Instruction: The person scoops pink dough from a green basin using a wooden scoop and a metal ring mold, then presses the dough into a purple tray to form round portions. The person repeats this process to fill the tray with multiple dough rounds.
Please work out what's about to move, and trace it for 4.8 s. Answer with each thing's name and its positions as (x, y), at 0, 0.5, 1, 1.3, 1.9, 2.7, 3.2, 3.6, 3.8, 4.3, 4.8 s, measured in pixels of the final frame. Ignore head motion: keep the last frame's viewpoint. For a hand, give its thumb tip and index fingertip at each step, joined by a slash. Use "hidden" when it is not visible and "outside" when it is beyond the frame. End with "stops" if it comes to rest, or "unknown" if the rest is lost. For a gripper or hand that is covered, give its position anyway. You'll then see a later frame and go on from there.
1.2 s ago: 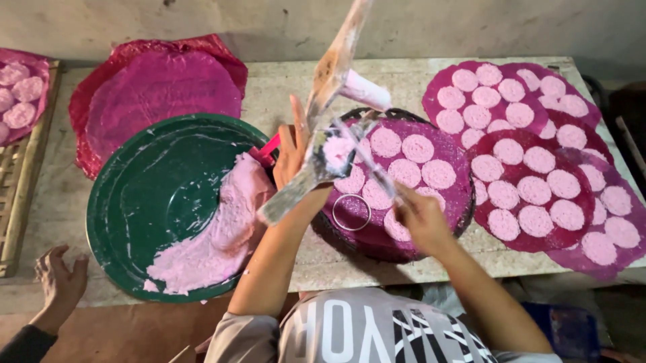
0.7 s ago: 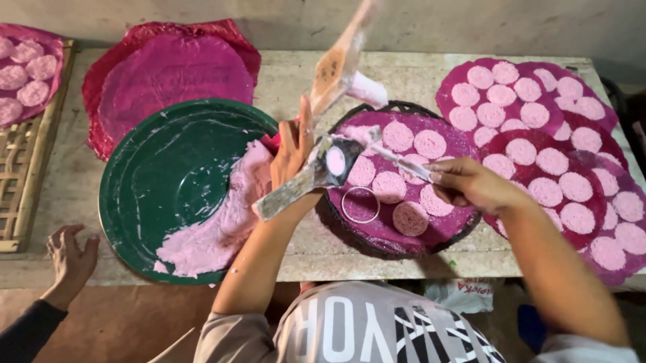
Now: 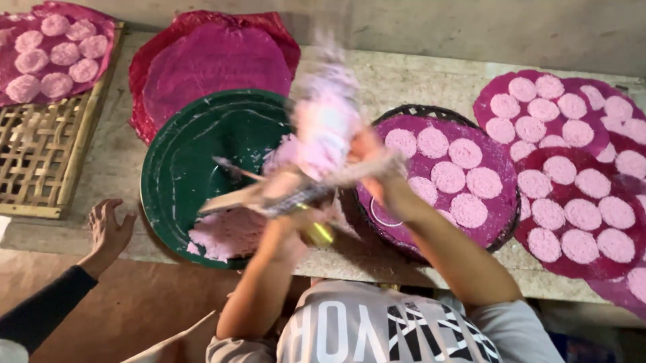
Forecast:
hand-lever dough press: (308, 187) (430, 227) (451, 222) (470, 192) (428, 192) (419, 185) (427, 187) (426, 181) (428, 191) (494, 189) (531, 217)
metal ring mold: (387, 210) (387, 210) (387, 210) (387, 210) (387, 210) (387, 210) (387, 210) (387, 210) (387, 210) (387, 210) (419, 196)
left hand: (321, 215)/(315, 175) (423, 244)/(425, 225) (457, 248)/(463, 211) (427, 204)/(449, 157) (340, 145)/(359, 147) (347, 139)/(362, 144) (357, 143)/(372, 145) (355, 137)/(379, 136) (355, 157)/(380, 155) (394, 219)/(397, 180) (407, 229)/(381, 181)
right hand: (377, 166)/(339, 131) (514, 230)/(507, 179) (484, 233)/(481, 182) (537, 212)/(482, 241) (468, 190)/(465, 229) (451, 194)/(450, 213) (460, 194)/(463, 223) (459, 192)/(460, 213) (463, 201)/(452, 212) (516, 230)/(487, 206) (547, 262)/(501, 245)

